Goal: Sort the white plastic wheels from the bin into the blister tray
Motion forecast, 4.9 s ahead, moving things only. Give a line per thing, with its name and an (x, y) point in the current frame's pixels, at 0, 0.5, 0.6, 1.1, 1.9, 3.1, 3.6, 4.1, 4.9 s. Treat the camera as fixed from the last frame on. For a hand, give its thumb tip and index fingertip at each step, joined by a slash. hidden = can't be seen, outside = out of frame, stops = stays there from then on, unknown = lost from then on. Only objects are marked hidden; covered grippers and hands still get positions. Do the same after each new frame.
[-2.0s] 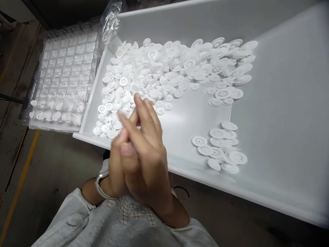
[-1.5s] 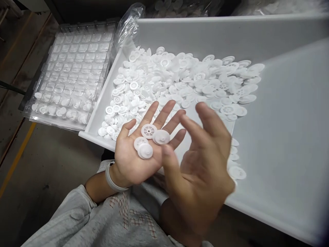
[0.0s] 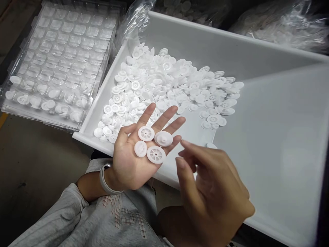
small bunch of white plastic wheels: (152, 143) (154, 144) (156, 145) (155, 144) (154, 143) (111, 121) hidden hidden hidden
left hand: (140, 120)/(157, 100) (144, 121)/(160, 102) (146, 122)/(162, 103) (143, 121)/(164, 107) (143, 121)/(160, 107) (106, 103)/(109, 101) (71, 52)/(72, 52) (72, 67)/(75, 68) (58, 109)/(69, 98)
right hand: (172, 158)/(174, 141) (167, 146)/(167, 132) (169, 148)/(168, 132) (177, 150)/(168, 142) (163, 163)/(159, 153) unknown

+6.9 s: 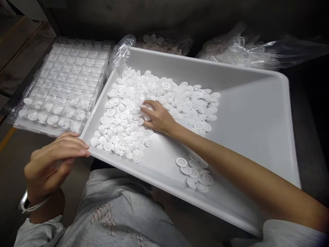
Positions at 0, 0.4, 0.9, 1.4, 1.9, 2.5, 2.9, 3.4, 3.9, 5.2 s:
large handful of white plastic wheels: (148, 110) (146, 112) (148, 97) (125, 141) (120, 135) (126, 136) (125, 136) (126, 136) (131, 144) (134, 143)
white plastic wheel: hidden hidden hidden hidden hidden (130, 114) (130, 112) (132, 113) (144, 115) hidden
left hand: (76, 158)/(85, 151) (86, 155)/(103, 156) (112, 124)/(119, 118) (120, 129)/(126, 127) (115, 122)/(118, 113) (119, 123)/(128, 109) (120, 122)/(126, 109) (120, 123)/(129, 109) (128, 126)/(144, 117) (129, 127)/(147, 125)
right hand: (139, 117)/(138, 109) (138, 113)/(138, 105) (138, 99)/(138, 94) (115, 159)/(113, 141) (123, 121)/(106, 113) (130, 111)/(127, 108) (134, 130)/(135, 123) (137, 129)/(140, 125) (144, 124)/(134, 110) unknown

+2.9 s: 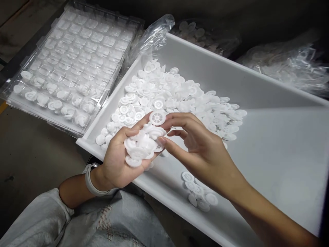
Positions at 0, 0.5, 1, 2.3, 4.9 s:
large handful of white plastic wheels: (144, 145) (145, 146) (153, 158) (157, 158) (161, 152)
white plastic wheel: (158, 117) (160, 118) (182, 127) hidden hidden
left hand: (141, 126)/(154, 111) (142, 128)/(156, 112) (153, 135)/(172, 126) (154, 136)/(172, 135) (152, 133)/(178, 130)
right hand: (158, 140)/(160, 131) (164, 141)/(168, 136) (176, 138)/(170, 118) unknown

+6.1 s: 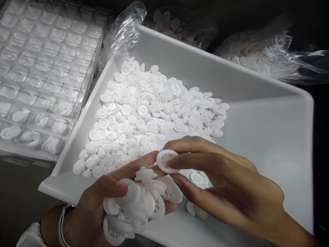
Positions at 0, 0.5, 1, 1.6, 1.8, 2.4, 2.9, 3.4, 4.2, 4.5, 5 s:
large handful of white plastic wheels: (138, 202) (139, 202) (139, 201) (140, 201) (140, 202) (131, 198) (129, 197) (130, 192) (131, 189) (130, 186) (129, 179)
white plastic wheel: (168, 161) (172, 163) (169, 159) (169, 158) (180, 131) outside hidden hidden hidden hidden hidden

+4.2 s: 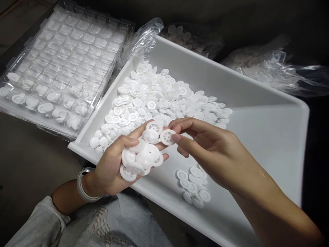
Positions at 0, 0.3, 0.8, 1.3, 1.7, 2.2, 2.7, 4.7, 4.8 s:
left hand: (142, 137)/(153, 119) (143, 136)/(151, 119) (140, 133)/(146, 116) (143, 135)/(155, 118) (147, 139)/(161, 123) (147, 141)/(163, 124) (149, 142)/(159, 125) (147, 147)/(155, 120) (147, 149)/(157, 120)
right hand: (168, 132)/(168, 137) (167, 131)/(168, 137) (170, 141)/(175, 135) (160, 146)/(152, 129) (159, 142)/(151, 136) (159, 135)/(151, 136) (167, 149)/(162, 154) (170, 170)/(157, 165) (169, 166)/(155, 160)

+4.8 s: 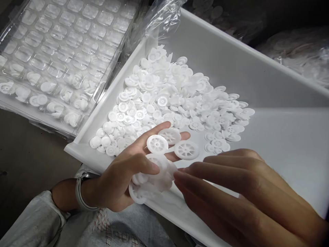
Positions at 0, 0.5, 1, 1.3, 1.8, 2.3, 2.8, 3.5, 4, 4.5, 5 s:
large handful of white plastic wheels: (156, 165) (153, 162) (153, 156) (152, 155) (148, 160) (149, 160) (150, 153) (147, 148) (146, 149) (146, 151) (147, 152)
white plastic wheel: hidden (154, 184) (152, 179) (151, 179) (152, 174) (152, 175) (150, 171) (146, 168) outside hidden hidden
white plastic wheel: hidden hidden hidden hidden hidden hidden hidden hidden (154, 166) (155, 169) (180, 157)
left hand: (163, 165)/(173, 122) (153, 140)/(185, 130) (142, 127)/(168, 116) (135, 127)/(165, 116) (141, 127)/(173, 116) (141, 126)/(175, 120) (138, 125)/(158, 112) (135, 126)/(154, 111) (135, 125)/(153, 111) (138, 126)/(156, 109) (140, 129)/(158, 110)
right hand: (186, 183)/(171, 178) (174, 172)/(161, 167) (166, 189)/(162, 182) (172, 185)/(159, 179) (170, 154)/(152, 139) (151, 151)/(140, 139) (209, 182)/(199, 170) (172, 182)/(153, 176) outside (164, 180)/(159, 172) (177, 154)/(182, 152)

